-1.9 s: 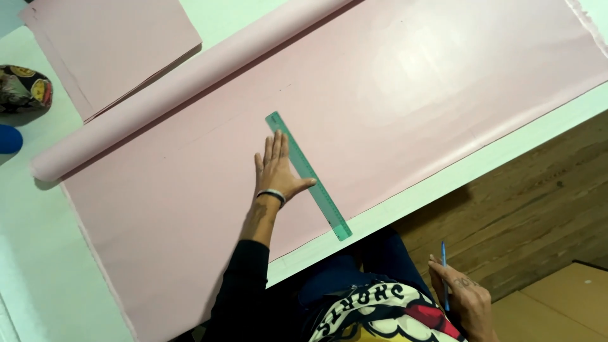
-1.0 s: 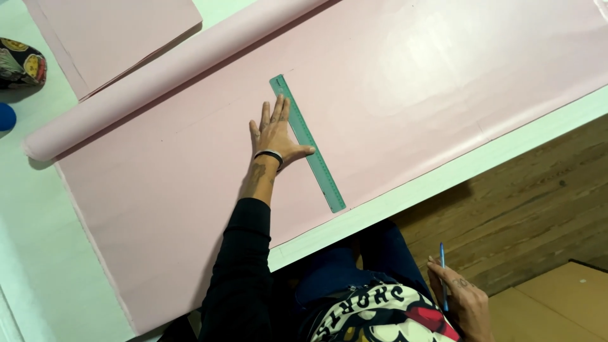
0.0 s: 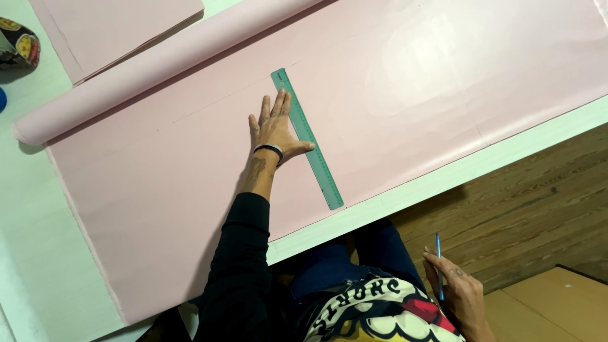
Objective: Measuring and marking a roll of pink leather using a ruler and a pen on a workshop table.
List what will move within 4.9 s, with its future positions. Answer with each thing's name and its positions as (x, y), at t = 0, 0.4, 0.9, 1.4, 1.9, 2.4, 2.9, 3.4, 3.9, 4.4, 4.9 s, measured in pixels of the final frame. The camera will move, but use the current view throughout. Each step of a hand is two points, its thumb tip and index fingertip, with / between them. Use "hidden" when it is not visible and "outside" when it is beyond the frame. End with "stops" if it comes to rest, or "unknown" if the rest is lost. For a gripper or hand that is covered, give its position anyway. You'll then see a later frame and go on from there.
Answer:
blue ballpoint pen: (440, 266) (436, 263) (434, 258) (432, 253) (343, 131) (306, 82) (300, 81) (344, 181) (350, 188) (352, 193) (347, 169)
right hand: (426, 266)/(427, 254) (424, 263)/(424, 250) (423, 260)/(422, 248) (420, 254)/(419, 240) (337, 129)/(339, 124) (302, 83)/(302, 76) (297, 83)/(298, 77) (341, 182)/(341, 174) (345, 193)/(348, 185) (348, 195)/(349, 188) (343, 171)/(344, 166)

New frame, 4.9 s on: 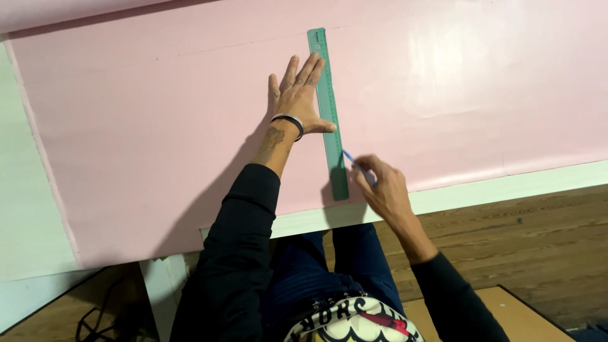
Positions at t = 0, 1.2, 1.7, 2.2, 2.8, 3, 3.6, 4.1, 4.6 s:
blue ballpoint pen: (360, 168) (360, 197) (363, 192) (394, 196) (377, 204) stops
right hand: (356, 170)/(357, 164) (353, 198)/(358, 189) (360, 195)/(362, 184) (390, 199)/(393, 189) (374, 207)/(375, 196) stops

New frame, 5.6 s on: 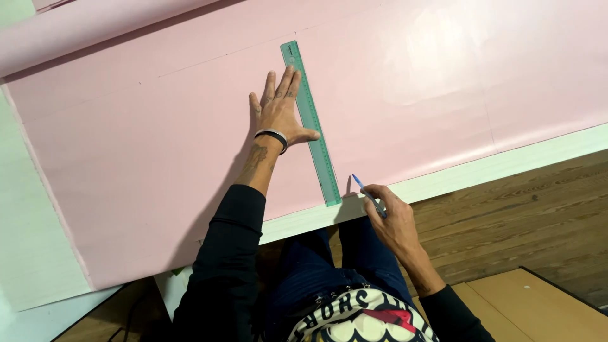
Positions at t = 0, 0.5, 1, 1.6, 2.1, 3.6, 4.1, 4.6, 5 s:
green plastic ruler: (311, 123) (310, 123) (308, 122) (308, 123) (308, 122) (205, 208) (220, 191) (184, 186) (182, 167)
blue ballpoint pen: (369, 195) (334, 141) (334, 133) (324, 121) (341, 178) (343, 282) (282, 268) (245, 258) (282, 266)
left hand: (318, 144)/(298, 72) (317, 144)/(298, 73) (316, 145)/(296, 73) (313, 144)/(295, 72) (315, 143)/(297, 71) (207, 211)/(168, 159) (217, 198)/(184, 142) (188, 182)/(166, 128) (188, 164)/(156, 108)
right hand: (365, 199)/(365, 187) (331, 145)/(333, 134) (330, 137)/(333, 127) (320, 124)/(323, 115) (340, 187)/(340, 175) (329, 292)/(329, 276) (269, 252)/(274, 249) (220, 260)/(230, 255) (260, 259)/(269, 254)

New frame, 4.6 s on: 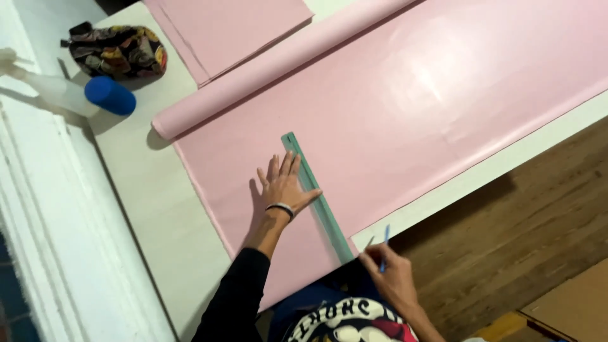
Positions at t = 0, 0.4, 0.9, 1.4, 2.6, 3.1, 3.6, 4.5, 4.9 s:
green plastic ruler: (317, 198) (311, 183) (306, 177) (301, 175) (302, 176) (301, 176) (301, 178) stops
blue ballpoint pen: (385, 249) (420, 252) (411, 246) (413, 243) (407, 243) (405, 241) (414, 222) (407, 201) (403, 200)
left hand: (321, 193)/(296, 154) (316, 180)/(286, 141) (313, 183)/(283, 136) (308, 183)/(279, 135) (308, 185)/(281, 137) (308, 186)/(280, 137) (310, 189)/(280, 141) (312, 191)/(284, 145) (313, 191)/(285, 143)
right hand: (364, 254)/(369, 250) (397, 250)/(402, 245) (390, 249)/(395, 243) (391, 246)/(396, 240) (387, 248)/(390, 244) (385, 247)/(389, 241) (395, 233)/(398, 227) (390, 217)/(393, 210) (387, 214)/(388, 208)

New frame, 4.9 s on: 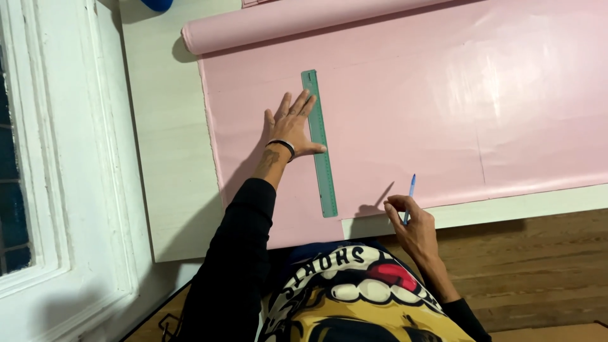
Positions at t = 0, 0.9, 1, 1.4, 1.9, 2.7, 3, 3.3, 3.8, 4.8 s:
green plastic ruler: (319, 143) (336, 137) (338, 139) (343, 139) (344, 133) (339, 137) (337, 139) (340, 139) (339, 139) (338, 134)
blue ballpoint pen: (409, 199) (378, 223) (378, 224) (372, 222) (369, 218) (372, 222) (378, 224) (377, 223) (368, 222) (364, 217)
left hand: (324, 157)/(314, 98) (341, 150)/(330, 92) (342, 149)/(332, 91) (346, 148)/(335, 92) (347, 147)/(334, 91) (343, 147)/(331, 91) (341, 147)/(330, 91) (343, 147)/(332, 92) (343, 147)/(332, 91) (341, 144)/(327, 89)
right hand: (387, 206)/(390, 202) (356, 236)/(362, 217) (357, 235)/(364, 217) (352, 234)/(360, 214) (352, 233)/(357, 213) (346, 234)/(356, 216) (347, 234)/(363, 214) (348, 233)/(363, 215) (347, 235)/(356, 214) (351, 231)/(353, 211)

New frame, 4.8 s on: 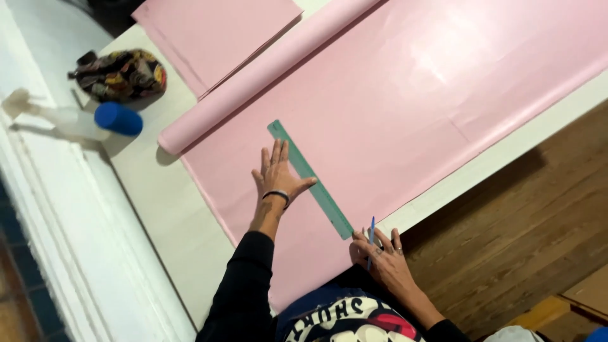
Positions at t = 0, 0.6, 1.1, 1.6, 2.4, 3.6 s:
green plastic ruler: (310, 179) (310, 180) (310, 182) (305, 183) (295, 181) (299, 186)
blue ballpoint pen: (371, 242) (373, 243) (383, 230) (299, 142) (305, 171) (348, 246)
right hand: (366, 261)/(357, 241) (362, 263)/(357, 240) (371, 242)/(364, 221) (300, 147)/(301, 141) (312, 183)/(311, 175) (348, 251)/(351, 244)

